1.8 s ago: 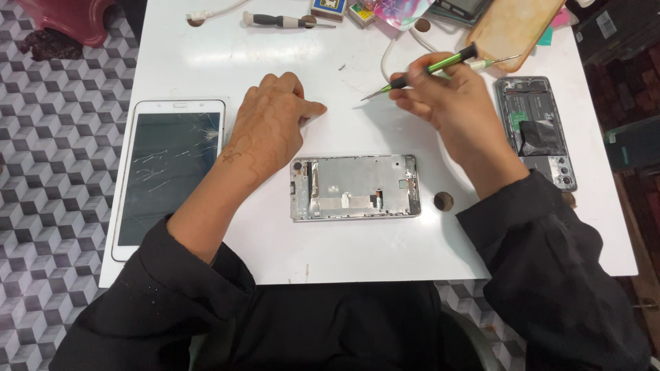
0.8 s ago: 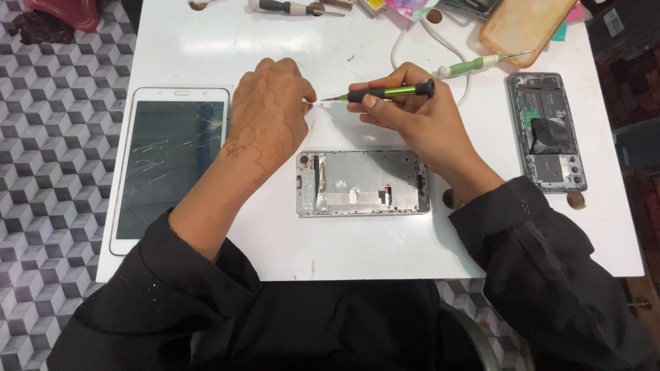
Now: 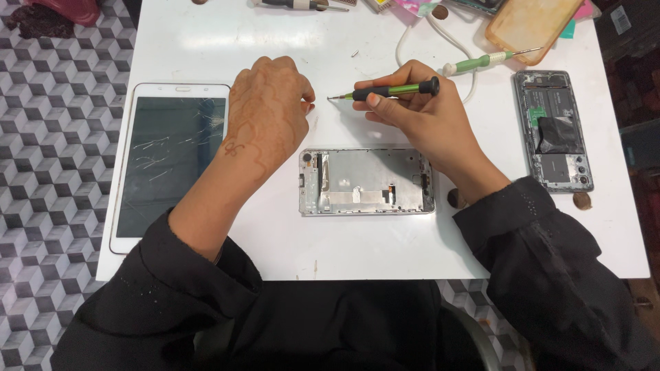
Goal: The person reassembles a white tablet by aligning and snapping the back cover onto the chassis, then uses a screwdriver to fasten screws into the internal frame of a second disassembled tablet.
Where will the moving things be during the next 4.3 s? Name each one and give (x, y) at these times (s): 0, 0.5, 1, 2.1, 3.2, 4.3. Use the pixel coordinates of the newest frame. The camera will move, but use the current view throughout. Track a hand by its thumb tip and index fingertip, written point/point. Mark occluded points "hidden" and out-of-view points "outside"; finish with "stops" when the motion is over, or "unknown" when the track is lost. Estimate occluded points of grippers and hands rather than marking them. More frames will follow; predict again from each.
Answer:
green and black precision screwdriver: (387, 92) (389, 89) (392, 87) (399, 81) (450, 74) (410, 134)
tiny screw: (329, 99) (329, 99) (329, 99) (334, 92) (397, 145) (368, 194)
left hand: (303, 104)/(306, 103) (305, 107)/(307, 105) (305, 107)/(308, 102) (322, 94)/(325, 94) (359, 211)/(355, 214) (354, 199)/(350, 187)
right hand: (373, 97)/(378, 91) (374, 94)/(379, 89) (378, 91)/(385, 86) (386, 85)/(393, 82) (446, 66)/(446, 74) (403, 161)/(391, 153)

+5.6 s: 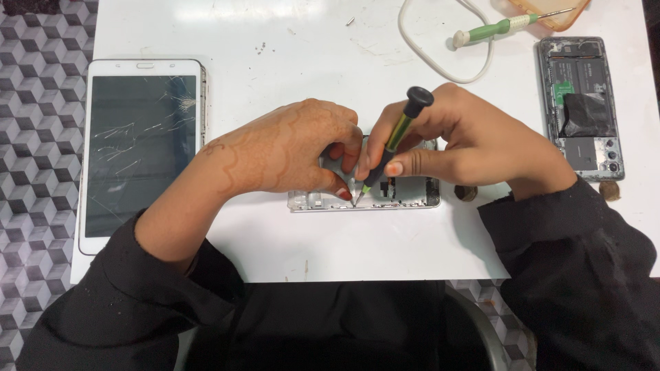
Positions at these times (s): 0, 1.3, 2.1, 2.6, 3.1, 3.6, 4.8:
green and black precision screwdriver: (391, 147) (358, 192) (374, 200) (375, 208) (377, 187) (383, 189) (379, 209)
left hand: (346, 203)/(346, 173) (342, 198)/(337, 175) (341, 202)/(335, 178) (342, 91)/(320, 81) (235, 55)/(252, 46) (257, 58)/(275, 52) (348, 147)/(343, 147)
right hand: (385, 175)/(373, 170) (367, 213)/(356, 180) (363, 212)/(370, 172) (366, 215)/(388, 187) (381, 216)/(428, 175) (392, 218)/(441, 179) (396, 243)/(437, 203)

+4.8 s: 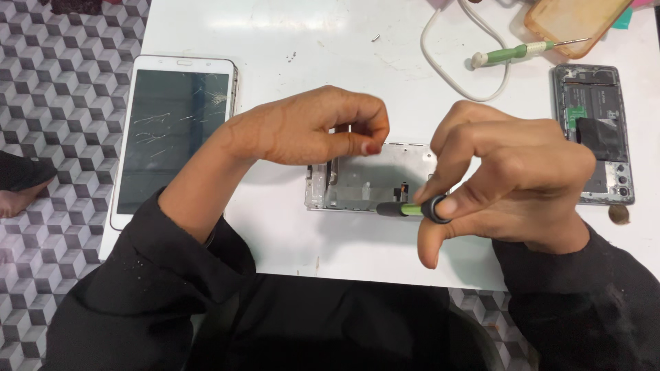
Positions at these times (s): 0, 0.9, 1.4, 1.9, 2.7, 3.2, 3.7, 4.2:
green and black precision screwdriver: (407, 209) (445, 153) (426, 156) (438, 122) (523, 97) (447, 174) stops
left hand: (375, 151)/(369, 151) (381, 120)/(383, 117) (388, 130)/(393, 128) (396, 128)/(402, 114) (378, 183)/(386, 140) (370, 179)/(384, 136) (374, 176)/(383, 137) (380, 159)/(382, 135)
right hand: (423, 242)/(464, 206) (391, 146)/(409, 118) (413, 122)/(397, 116) (423, 108)/(425, 101) (491, 76)/(479, 77) (422, 193)/(395, 193) (414, 198)/(385, 201) (410, 202)/(385, 199)

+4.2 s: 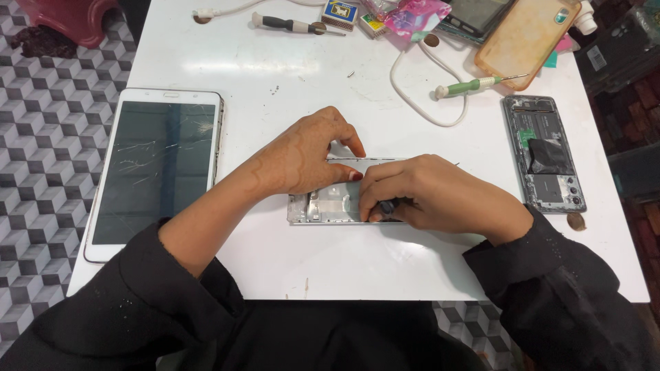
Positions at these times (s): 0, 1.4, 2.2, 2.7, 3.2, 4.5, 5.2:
left hand: (358, 180)/(358, 160) (353, 193)/(356, 159) (349, 191)/(344, 161) stops
right hand: (389, 217)/(366, 215) (391, 210)/(359, 214) (390, 217)/(368, 217) (383, 218)/(366, 216) (390, 221)/(364, 216) (391, 211)/(365, 207) (403, 210)/(370, 209)

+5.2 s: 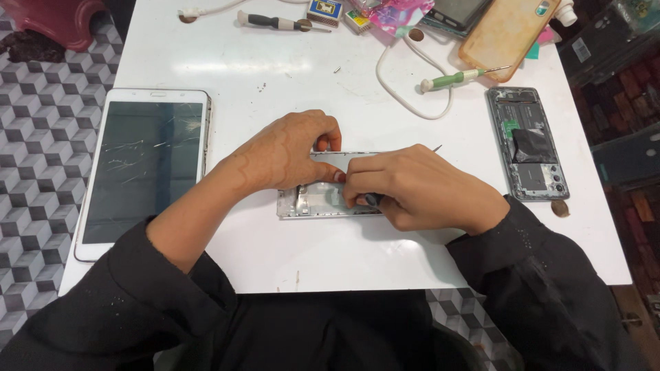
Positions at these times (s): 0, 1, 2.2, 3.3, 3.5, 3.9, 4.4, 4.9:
green and black precision screwdriver: (400, 177) (398, 178) (391, 187) (391, 187) stops
left hand: (341, 187)/(329, 156) (339, 187)/(327, 157) (332, 180)/(327, 157) (332, 177)/(329, 156) (334, 175)/(329, 157) stops
right hand: (388, 202)/(357, 202) (379, 200)/(351, 199) (367, 207)/(345, 198) (379, 208)/(347, 208) (380, 208)/(350, 207) (378, 202)/(355, 211) (378, 204)/(351, 211) (370, 206)/(353, 205)

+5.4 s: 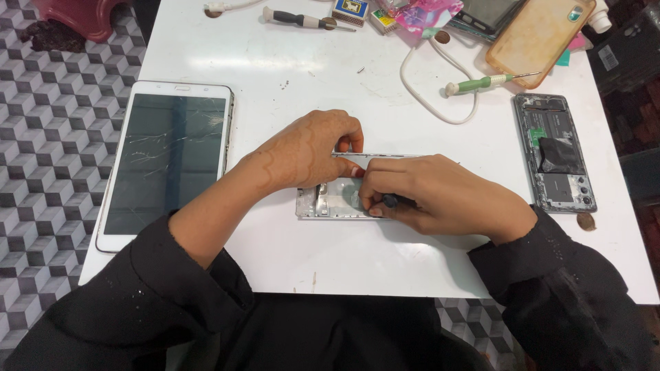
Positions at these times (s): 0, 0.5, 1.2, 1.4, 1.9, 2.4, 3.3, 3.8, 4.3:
right hand: (378, 216)/(372, 206) (376, 215)/(371, 205) (364, 215)/(367, 203) (365, 212)/(368, 200) (394, 214)/(366, 216) (382, 215)/(371, 213) (397, 214)/(380, 211) stops

